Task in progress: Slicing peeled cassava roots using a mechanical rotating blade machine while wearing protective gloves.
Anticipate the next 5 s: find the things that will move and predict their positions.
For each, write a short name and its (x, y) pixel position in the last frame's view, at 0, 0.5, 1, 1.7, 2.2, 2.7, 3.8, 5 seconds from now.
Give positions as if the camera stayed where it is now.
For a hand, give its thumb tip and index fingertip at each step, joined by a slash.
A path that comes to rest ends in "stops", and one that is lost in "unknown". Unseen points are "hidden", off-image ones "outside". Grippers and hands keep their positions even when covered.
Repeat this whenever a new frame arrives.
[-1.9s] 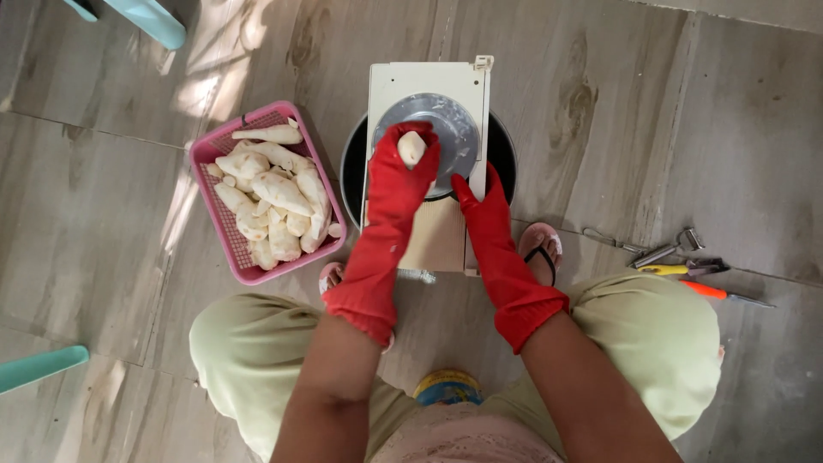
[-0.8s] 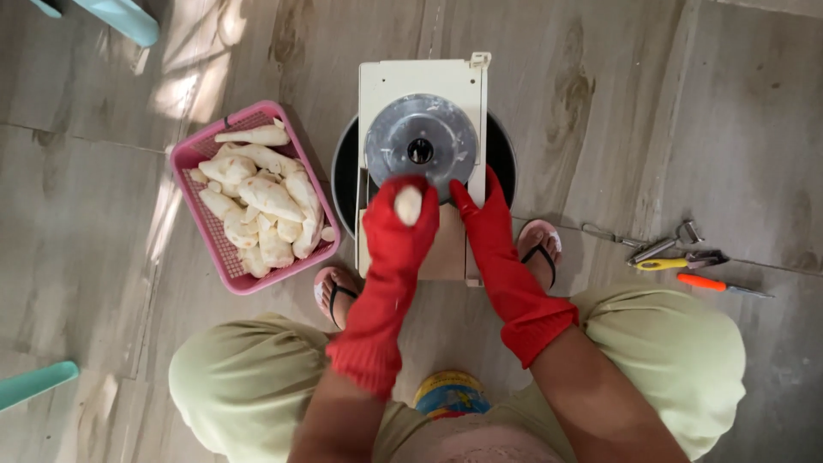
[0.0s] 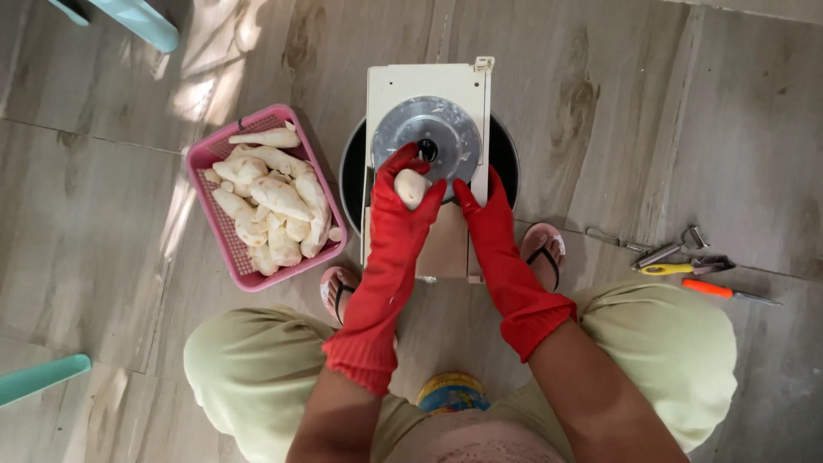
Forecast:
peeled cassava root: (410, 188) (411, 209) (414, 202) (414, 208) (414, 186) (411, 151) (398, 227) (435, 166)
left hand: (444, 180)/(414, 151) (436, 214)/(410, 182) (445, 201)/(415, 179) (445, 203)/(410, 173) (447, 189)/(407, 162) (431, 179)/(409, 174) (436, 230)/(379, 203) (467, 165)/(448, 144)

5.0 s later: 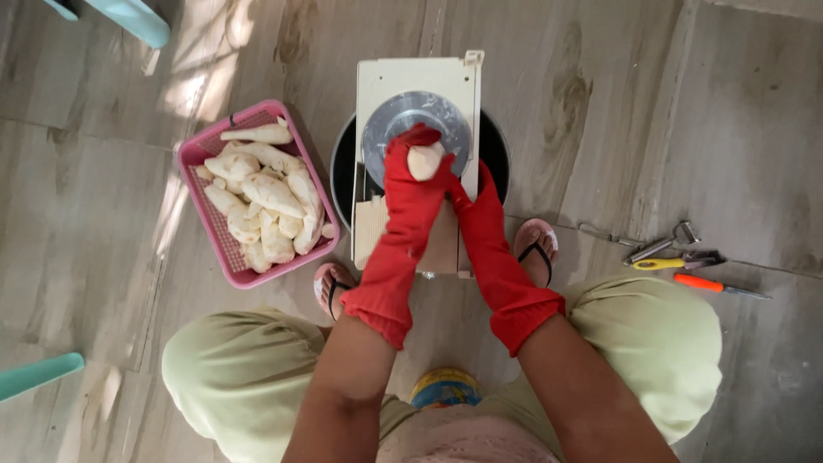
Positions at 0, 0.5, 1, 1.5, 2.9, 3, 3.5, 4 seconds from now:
peeled cassava root: (424, 161) (420, 175) (419, 183) (417, 192) (413, 231) (415, 200) (414, 211) (411, 209)
left hand: (456, 160)/(436, 139) (446, 166)/(429, 146) (444, 170)/(422, 153) (442, 182)/(422, 163) (436, 215)/(419, 200) (439, 193)/(421, 174) (440, 206)/(418, 188) (440, 207)/(415, 185)

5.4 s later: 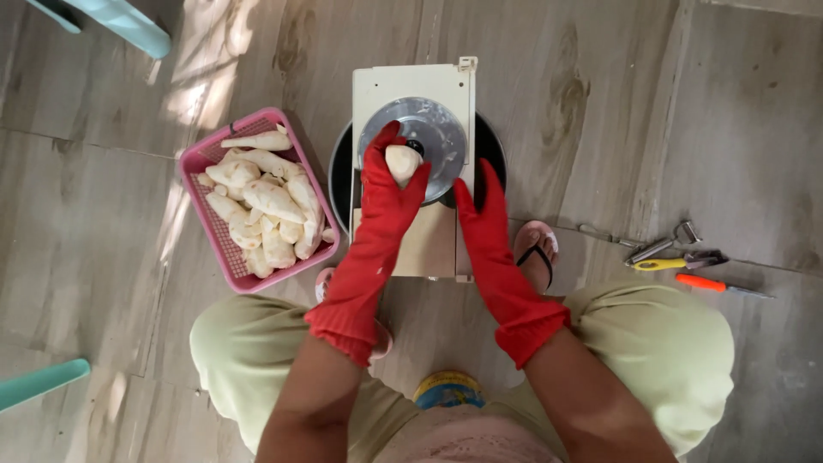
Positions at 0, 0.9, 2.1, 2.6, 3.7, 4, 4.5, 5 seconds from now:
peeled cassava root: (403, 163) (413, 220) (407, 212) (411, 218) (408, 195) (412, 198) (414, 183) (417, 177)
left hand: (427, 163)/(395, 122) (442, 217)/(417, 191) (440, 203)/(425, 199) (437, 205)/(404, 178) (443, 195)/(409, 170) (445, 193)/(412, 167) (448, 184)/(412, 158) (450, 183)/(417, 156)
right hand: (456, 177)/(479, 159) (442, 199)/(443, 192) (435, 194)/(434, 191) (437, 193)/(435, 187) (435, 192)/(432, 188) (440, 195)/(438, 190) stops

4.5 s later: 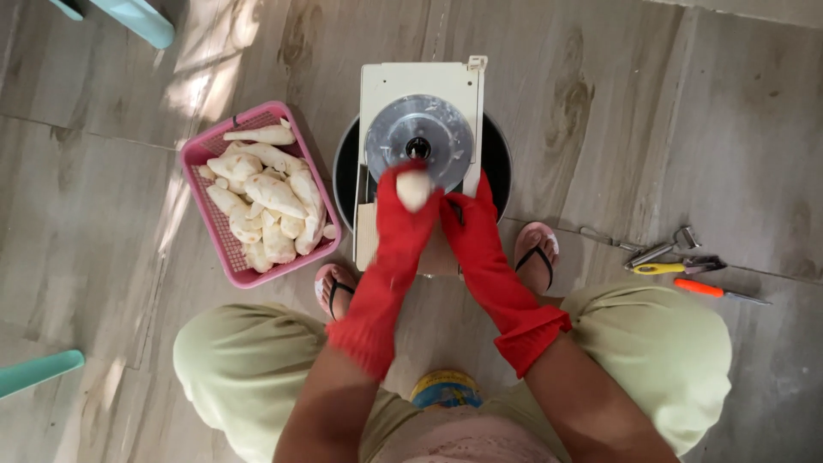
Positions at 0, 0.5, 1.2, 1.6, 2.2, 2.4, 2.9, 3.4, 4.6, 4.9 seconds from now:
peeled cassava root: (413, 189) (415, 183) (407, 219) (410, 199) (407, 224) (408, 169) (405, 171) (418, 231) (419, 197) (414, 210)
left hand: (447, 191)/(411, 164) (448, 190)/(416, 162) (438, 215)/(412, 194) (441, 205)/(411, 175) (435, 213)/(410, 193) (441, 172)/(409, 148) (428, 179)/(406, 135) (432, 243)/(426, 202) (443, 197)/(423, 176) (441, 203)/(420, 182)

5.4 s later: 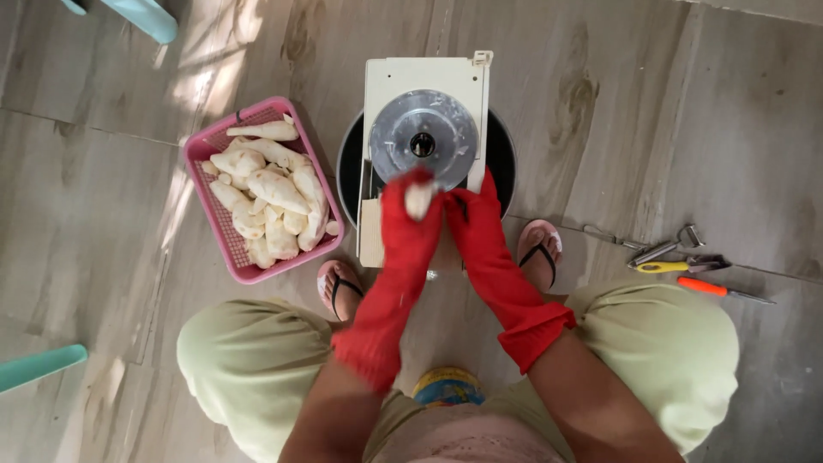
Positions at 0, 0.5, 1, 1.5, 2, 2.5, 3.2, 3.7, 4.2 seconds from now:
peeled cassava root: (419, 198) (420, 185) (421, 174) (419, 167) (421, 155) (419, 169) (422, 165) (430, 161) (422, 165)
left hand: (444, 192)/(423, 171) (443, 184)/(421, 167) (447, 174)/(429, 154) (440, 164)/(423, 149) (439, 143)/(422, 127) (444, 171)/(419, 140) (452, 166)/(424, 148) (452, 159)/(431, 140) (448, 162)/(418, 144)

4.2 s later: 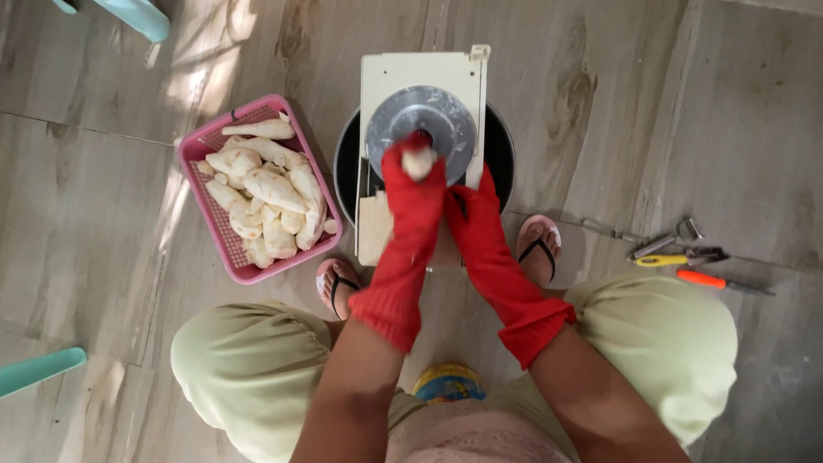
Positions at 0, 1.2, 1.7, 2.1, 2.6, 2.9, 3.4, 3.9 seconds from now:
peeled cassava root: (418, 162) (420, 156) (409, 166) (399, 201) (402, 208) (413, 149) (414, 141) (416, 152)
left hand: (444, 159)/(413, 141) (441, 146)/(420, 131) (429, 147)/(421, 132) (414, 179)/(413, 166) (418, 183)/(421, 173) (427, 134)/(428, 122) (428, 125)/(431, 114) (429, 135)/(433, 126)

